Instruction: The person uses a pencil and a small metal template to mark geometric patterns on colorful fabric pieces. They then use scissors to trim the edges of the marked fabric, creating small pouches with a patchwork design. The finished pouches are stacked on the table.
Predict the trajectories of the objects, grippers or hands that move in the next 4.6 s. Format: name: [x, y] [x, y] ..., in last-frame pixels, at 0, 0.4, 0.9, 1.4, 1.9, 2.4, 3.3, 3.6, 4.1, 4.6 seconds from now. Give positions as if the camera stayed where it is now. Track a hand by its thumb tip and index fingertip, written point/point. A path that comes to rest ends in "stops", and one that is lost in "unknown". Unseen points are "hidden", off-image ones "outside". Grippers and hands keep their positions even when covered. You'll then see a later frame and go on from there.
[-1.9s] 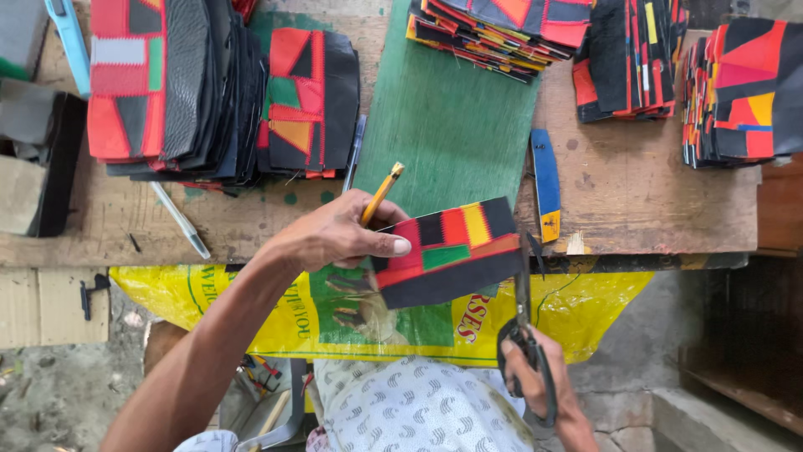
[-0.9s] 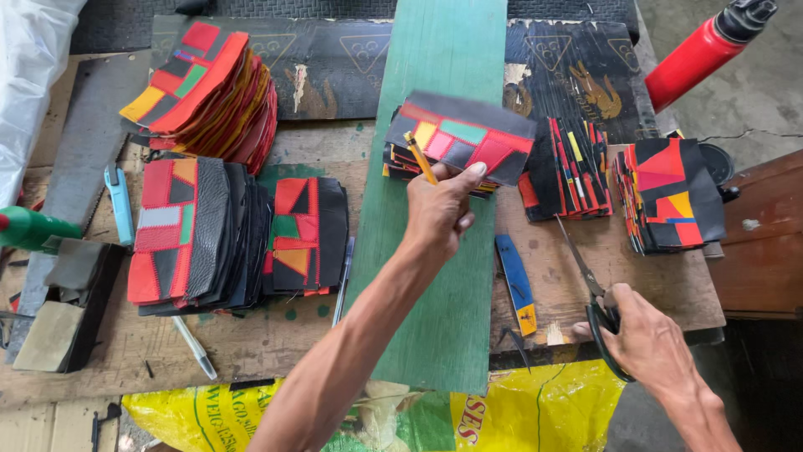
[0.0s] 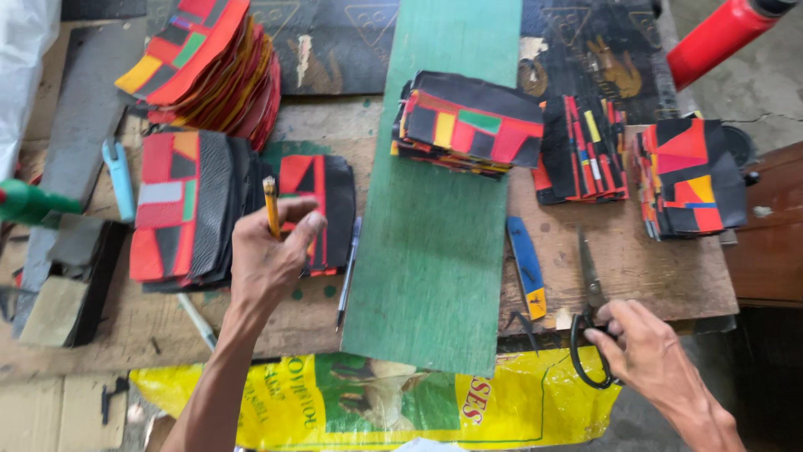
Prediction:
yellow pencil: [272, 211] [325, 179] [344, 170] [358, 250] [392, 265] [403, 240] [428, 258] stops
black-handled scissors: [592, 304] [588, 289] [591, 294] [596, 284] [587, 287] stops
blue and yellow template: [526, 266] [526, 266] [526, 266] [526, 266] [526, 266] [520, 277] [446, 288] stops
patchwork piece with orange triangle and black border: [316, 205] [320, 211] [320, 222] [420, 287] [436, 316] stops
left hand: [317, 216]/[312, 203] [308, 208]/[304, 165] [307, 174]/[305, 177] [377, 266]/[369, 268] [394, 285]/[381, 284] [398, 255]/[402, 223] [408, 279]/[415, 277] stops
right hand: [590, 331]/[604, 313] [582, 321]/[588, 286] [586, 328]/[593, 291] [599, 316]/[599, 278] [522, 300]/[542, 273] [551, 287]/[549, 275] [457, 359]/[441, 324] [451, 371]/[440, 327] stops

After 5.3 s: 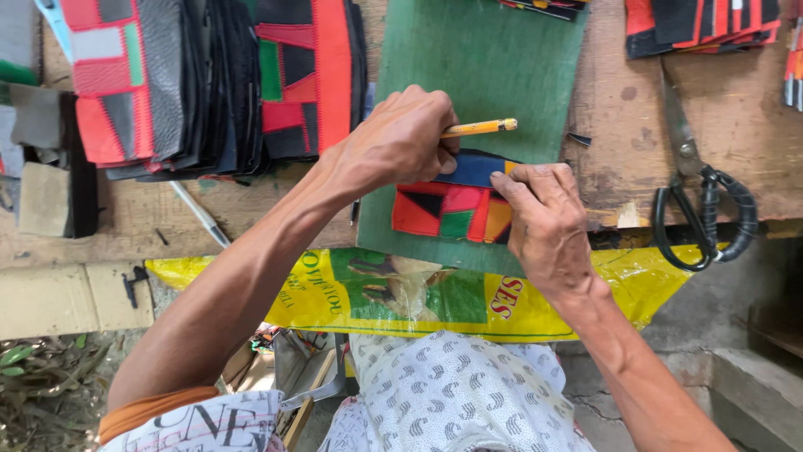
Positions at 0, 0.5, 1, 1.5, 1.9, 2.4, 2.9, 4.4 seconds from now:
yellow pencil: [472, 128] [448, 129] [444, 128] [449, 134] [444, 132] [444, 131] [448, 131] [592, 152]
blue and yellow template: [482, 171] [465, 174] [468, 175] [475, 175] [477, 173] [476, 175] [475, 175] [447, 169]
left hand: [439, 161]/[441, 149] [411, 157]/[413, 149] [406, 159]/[410, 153] [415, 164]/[413, 153] [416, 165]/[414, 154] [415, 164]/[414, 153] [411, 161]/[412, 155] [552, 174]/[572, 164]
right hand: [512, 197]/[498, 175] [517, 191]/[513, 179] [526, 191]/[523, 179] [549, 186]/[527, 174] [549, 187]/[529, 176] [553, 190]/[525, 180] [501, 218]/[496, 182] [447, 244]/[443, 205]

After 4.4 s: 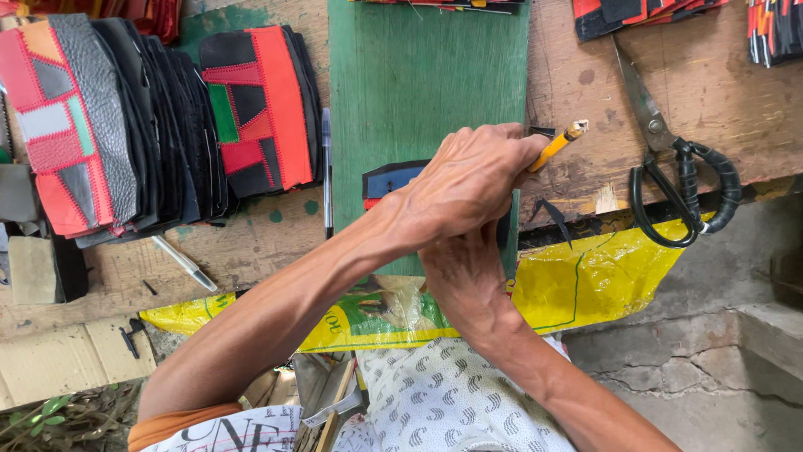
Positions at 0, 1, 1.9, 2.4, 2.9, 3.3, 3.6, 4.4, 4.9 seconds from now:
yellow pencil: [551, 149] [547, 154] [525, 148] [359, 167] [497, 117] [498, 140] [342, 186] [353, 201] [348, 175]
blue and yellow template: [417, 181] [414, 181] [440, 186] stops
left hand: [514, 177]/[532, 164] [505, 179]/[527, 165] [499, 176]/[513, 158] [371, 183]/[376, 170] [496, 156]/[501, 146] [474, 177]/[475, 158] [365, 184]/[362, 175] [369, 199]/[362, 194] [379, 189]/[372, 181]
right hand: [429, 256]/[419, 218] [428, 263]/[420, 209] [432, 255]/[411, 206] [449, 242]/[413, 188] [437, 248]/[414, 202] [437, 246]/[413, 202] [444, 241]/[404, 189] [441, 241]/[399, 191] [439, 236]/[412, 191]

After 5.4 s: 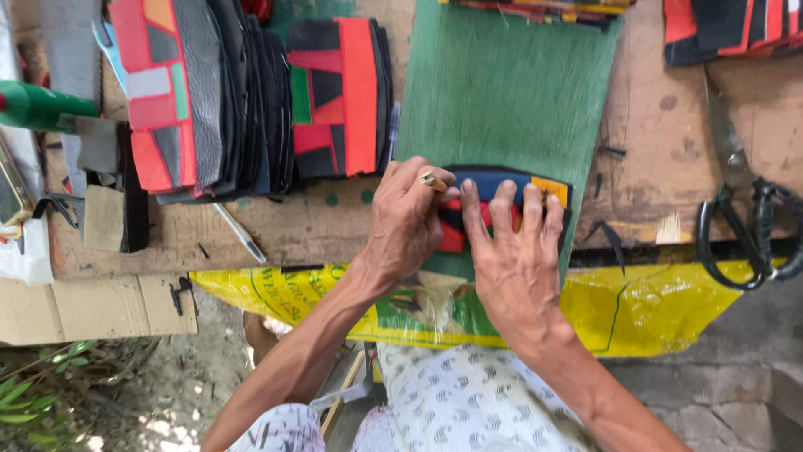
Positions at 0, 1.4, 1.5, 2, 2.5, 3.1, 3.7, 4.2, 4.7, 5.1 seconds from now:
yellow pencil: [437, 185] [547, 122] [379, 140] [389, 174] [402, 174] [459, 180] [527, 168] [581, 235] [353, 226] [392, 230]
blue and yellow template: [499, 187] [504, 198] [501, 191] [583, 141] [580, 139] [592, 142] [597, 132] [659, 165] [625, 178] [625, 178]
left hand: [442, 193]/[446, 184] [522, 174]/[532, 162] [436, 165]/[438, 155] [427, 186]/[426, 180] [432, 184]/[430, 176] [461, 192]/[463, 178] [551, 180]/[553, 169] [548, 219]/[568, 203] [379, 243]/[385, 222] [396, 244]/[408, 217]
right hand: [490, 236]/[472, 184] [497, 230]/[489, 191] [525, 210]/[526, 171] [586, 165]/[616, 151] [583, 164]/[612, 156] [589, 164]/[620, 150] [591, 159]/[622, 143] [652, 183]/[681, 174] [607, 225]/[617, 200] [535, 241]/[574, 182]

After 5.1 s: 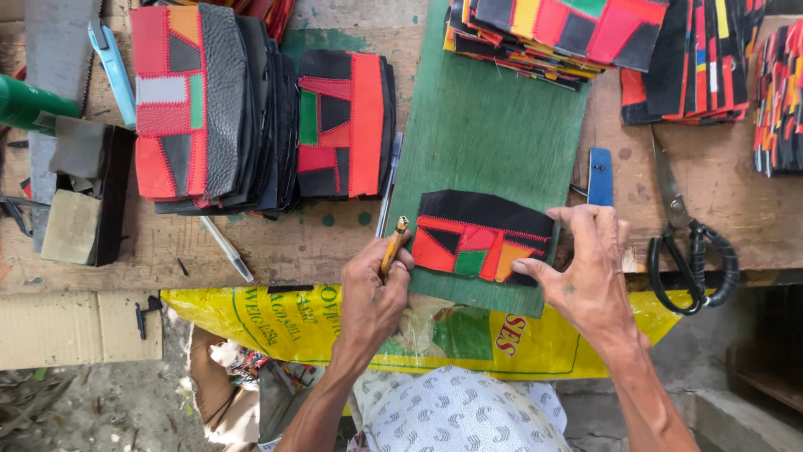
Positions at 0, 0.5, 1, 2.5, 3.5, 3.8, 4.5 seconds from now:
yellow pencil: [393, 249] [371, 253] [353, 253] [413, 152] outside outside [182, 40]
patchwork piece with orange triangle and black border: [482, 239] outside outside stops
patchwork piece with wide red band: [340, 124] [340, 124] [340, 124] [463, 188] outside outside outside
left hand: [396, 262]/[409, 238] [386, 265]/[394, 238] [376, 259]/[385, 236] [417, 192]/[375, 138] outside outside [224, 72]/[211, 60]
right hand: [521, 265]/[555, 214] outside [401, 194]/[394, 171] [503, 237]/[533, 175] [523, 214]/[544, 178] [494, 212]/[498, 193] [376, 183]/[369, 151]

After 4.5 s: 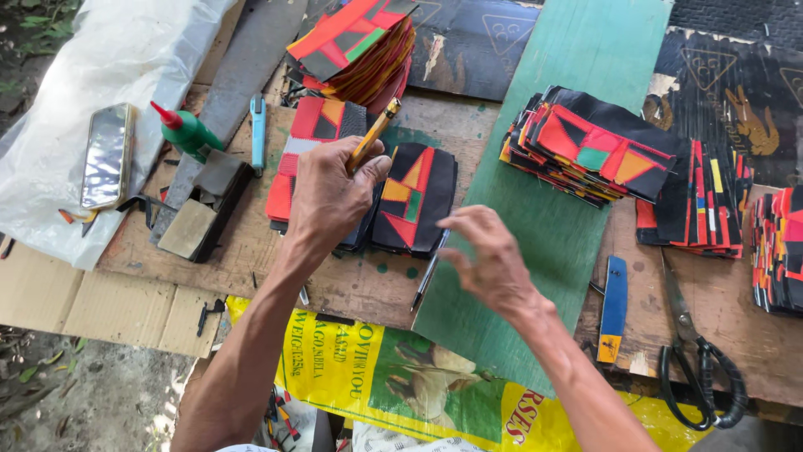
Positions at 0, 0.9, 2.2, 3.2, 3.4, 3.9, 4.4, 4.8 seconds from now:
yellow pencil: [370, 138] [439, 211] [469, 229] [518, 265] stops
blue and yellow template: [612, 309] [612, 309] [661, 290] [536, 290] stops
black patchwork piece with yellow and orange wedges: [415, 197] [523, 283] [517, 312] stops
left hand: [387, 158]/[378, 151] [444, 232]/[439, 222] [484, 247]/[484, 218] [486, 275]/[495, 272] [488, 277]/[494, 273] stops
right hand: [445, 252]/[446, 228] [579, 299]/[583, 278] [682, 335]/[697, 331] [528, 369]/[535, 324] [525, 380]/[531, 319] stops

